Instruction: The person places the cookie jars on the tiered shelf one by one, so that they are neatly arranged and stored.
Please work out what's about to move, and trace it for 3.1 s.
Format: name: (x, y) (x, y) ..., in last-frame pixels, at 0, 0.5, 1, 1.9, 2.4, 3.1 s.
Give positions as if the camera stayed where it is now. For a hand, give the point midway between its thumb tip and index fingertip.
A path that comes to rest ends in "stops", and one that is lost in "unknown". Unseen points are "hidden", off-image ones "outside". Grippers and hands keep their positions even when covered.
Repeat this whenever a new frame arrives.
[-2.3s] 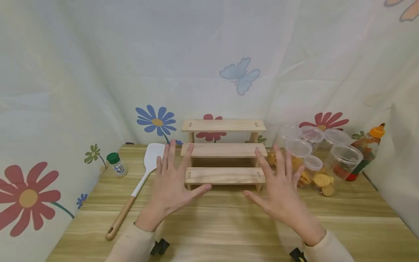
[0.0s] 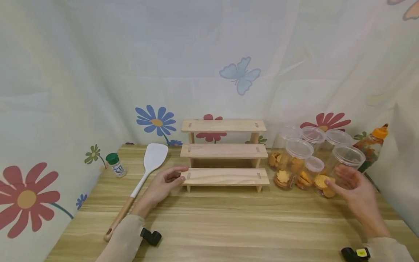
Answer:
tall clear jar of round cookies: (336, 171) (337, 171) (363, 153) (294, 95) (229, 91) (195, 103)
right hand: (323, 172) (323, 173) (346, 158) (281, 107) (223, 98) (191, 108)

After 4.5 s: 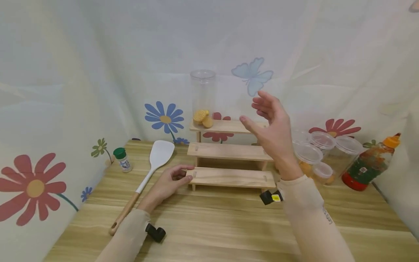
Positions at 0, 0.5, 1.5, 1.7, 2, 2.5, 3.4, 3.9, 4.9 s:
small clear cookie jar: (319, 176) (319, 176) (317, 177) (316, 178) (316, 178) (320, 177) (341, 133) (282, 102) (234, 110)
right hand: (244, 106) (308, 127) (314, 168) (310, 172) (308, 174) (313, 173) (328, 132) (273, 101) (228, 108)

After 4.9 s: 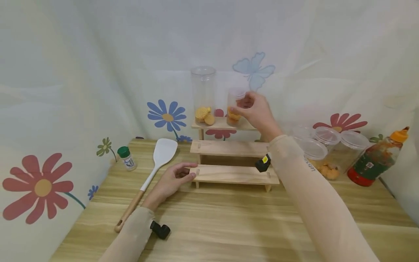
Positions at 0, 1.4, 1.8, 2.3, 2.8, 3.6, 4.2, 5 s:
tall clear jar of flower-shaped sandwich cookies: (309, 159) (309, 159) (309, 159) (309, 159) (303, 165) (303, 165) (310, 154) (279, 108)
right hand: (230, 105) (292, 110) (311, 136) (303, 151) (298, 157) (293, 164) (299, 157) (269, 105)

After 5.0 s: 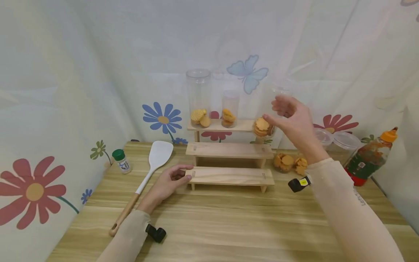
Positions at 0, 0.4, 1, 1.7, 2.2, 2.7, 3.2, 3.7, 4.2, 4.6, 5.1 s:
tall clear jar of flower-shaped sandwich cookies: (273, 109) (261, 104) stops
tall clear jar of chip cookies: (338, 151) (338, 151) (338, 151) (338, 151) (338, 151) (338, 151) (338, 151) (335, 155) (335, 155) (337, 153) (350, 143)
right hand: (263, 107) (254, 101) (255, 101) (300, 110) (347, 123) (351, 133) (343, 141) (332, 151) (328, 154) (330, 152) (339, 142)

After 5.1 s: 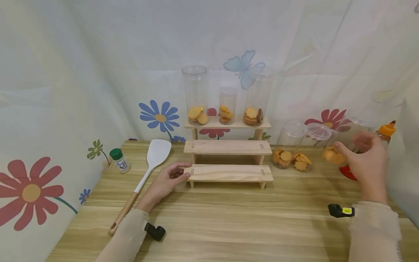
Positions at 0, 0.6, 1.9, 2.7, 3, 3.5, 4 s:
tall clear jar of chip cookies: (347, 138) (357, 125) (226, 118) (196, 123) stops
right hand: (337, 138) (341, 125) (221, 120) (191, 124) (190, 128) (190, 128) (198, 123)

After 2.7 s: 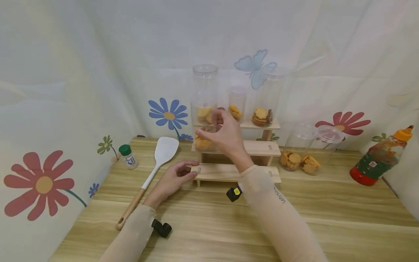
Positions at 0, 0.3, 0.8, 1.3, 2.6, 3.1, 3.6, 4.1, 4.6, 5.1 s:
right hand: (200, 122) (198, 126) (198, 126) (207, 122) (318, 116) (337, 123) (324, 134) (315, 141) (315, 143) (318, 139)

